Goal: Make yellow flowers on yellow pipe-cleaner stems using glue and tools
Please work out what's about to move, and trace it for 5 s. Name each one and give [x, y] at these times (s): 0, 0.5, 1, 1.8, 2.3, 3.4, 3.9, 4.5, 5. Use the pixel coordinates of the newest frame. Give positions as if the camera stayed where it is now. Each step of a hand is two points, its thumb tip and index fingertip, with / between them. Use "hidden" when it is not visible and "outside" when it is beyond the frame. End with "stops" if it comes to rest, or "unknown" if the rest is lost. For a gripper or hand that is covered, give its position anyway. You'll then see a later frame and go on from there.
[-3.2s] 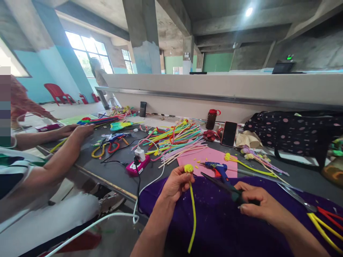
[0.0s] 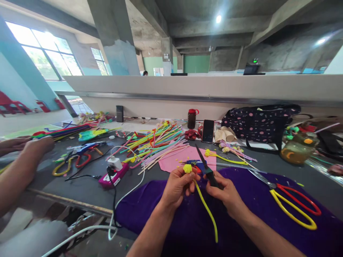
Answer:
yellow pipe-cleaner flower with stem: [204, 201] [172, 192] [175, 209] [179, 199] [178, 196] [177, 198] stops
dark green-handled scissors: [208, 171] [204, 175] [211, 171] [209, 173] [209, 180] [209, 179] [207, 180] [206, 180] [208, 182]
left hand: [195, 174]/[196, 172] [174, 169]/[184, 165] [178, 169]/[187, 166] [184, 172]/[191, 168] [181, 167]/[184, 160] [180, 168]/[184, 163] stops
right hand: [207, 189]/[210, 193] [205, 194]/[211, 199] [210, 190]/[208, 188] [210, 187]/[215, 194] [213, 194]/[217, 196] [212, 200]/[212, 196] [212, 198]/[217, 198] [213, 197]/[218, 199] [214, 197]/[225, 201]

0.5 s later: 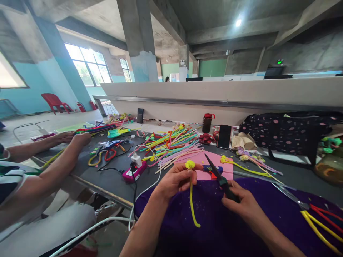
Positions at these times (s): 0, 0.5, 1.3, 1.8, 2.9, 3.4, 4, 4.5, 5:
yellow pipe-cleaner flower with stem: [191, 193] [195, 209] [196, 201] [194, 198] [194, 200] stops
dark green-handled scissors: [222, 181] [230, 178] [228, 180] [227, 187] [227, 186] [225, 186] [224, 187] [226, 189] [228, 193]
left hand: [193, 171]/[202, 168] [198, 170]/[207, 169] [202, 175]/[208, 172] [198, 170]/[201, 163] [198, 170]/[201, 167] [198, 171]/[201, 165] [198, 172]/[202, 165] [197, 173]/[201, 166] [196, 174]/[202, 167]
right hand: [223, 201]/[229, 207] [229, 197]/[227, 195] [229, 195]/[234, 202] [231, 202]/[236, 205] [231, 208]/[230, 204] [231, 207]/[236, 208] [232, 206]/[238, 208] [233, 205]/[245, 212] [235, 207]/[246, 213]

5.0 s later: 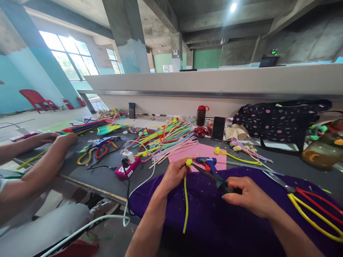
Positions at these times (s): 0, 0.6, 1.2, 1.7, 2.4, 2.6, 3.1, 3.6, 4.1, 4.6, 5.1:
yellow pipe-cleaner flower with stem: [186, 194] [186, 195] [185, 196] [185, 196] [184, 196] [184, 194] [178, 198] [180, 199] [185, 192] [188, 192] [188, 193]
left hand: [188, 167]/[195, 159] [190, 166]/[193, 170] [190, 168]/[192, 171] [189, 169]/[192, 172] [187, 170]/[194, 162] [186, 167]/[191, 167] [187, 165]/[193, 163] [189, 167]/[195, 165] [188, 163]/[190, 159] stops
right hand: [226, 196]/[236, 200] [224, 197]/[237, 199] [223, 196]/[236, 199] [223, 195]/[235, 200] [224, 197]/[236, 200] [225, 197]/[236, 199] [227, 198]/[240, 201] [223, 199]/[236, 202] [224, 199]/[233, 198] [224, 203]/[231, 200] [222, 204]/[231, 201]

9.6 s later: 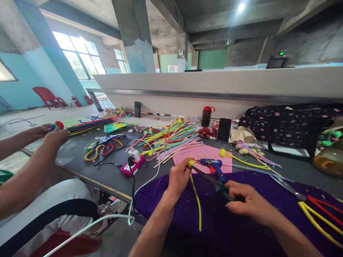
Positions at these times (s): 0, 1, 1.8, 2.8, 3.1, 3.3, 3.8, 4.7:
yellow pipe-cleaner flower with stem: [197, 194] [198, 200] [198, 211] [231, 198] [218, 190] [217, 195] [218, 193] [226, 185]
dark green-handled scissors: [220, 186] [231, 172] [228, 164] stops
left hand: [189, 167]/[194, 159] [194, 170]/[197, 163] [206, 180]/[216, 178] [221, 162]/[223, 161] [218, 162]/[220, 164] [222, 167]/[223, 170] [221, 167]/[223, 168] [224, 166]/[225, 166]
right hand: [229, 205]/[240, 207] [234, 187]/[244, 193] [224, 180]/[216, 174] [224, 174]/[226, 179] [228, 169]/[228, 178] [227, 170]/[227, 174] [229, 166]/[228, 170] [221, 169]/[222, 173]

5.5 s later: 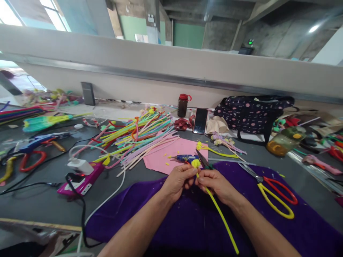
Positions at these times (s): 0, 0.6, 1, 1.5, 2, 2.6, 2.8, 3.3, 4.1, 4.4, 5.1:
yellow pipe-cleaner flower with stem: [214, 201] [211, 204] [216, 197] [216, 200] [217, 201] [200, 171] [201, 173] [213, 197] [200, 169] [197, 169] [194, 164]
left hand: [197, 169]/[199, 175] [198, 171]/[195, 176] [201, 175]/[200, 175] [198, 169]/[197, 179] [198, 170]/[196, 179] [202, 179]/[203, 176] [203, 181]/[205, 181] [201, 180]/[206, 182] [204, 178]/[205, 176] [202, 175]/[200, 175] [195, 168]/[195, 169]
right hand: [198, 179]/[198, 185] [198, 182]/[199, 186] [201, 174]/[202, 182] [198, 176]/[197, 182] [199, 176]/[197, 183] [201, 182]/[197, 184] [203, 180]/[198, 186] [202, 181]/[199, 187] [204, 177]/[199, 179] [203, 180]/[197, 177] [198, 181]/[194, 187]

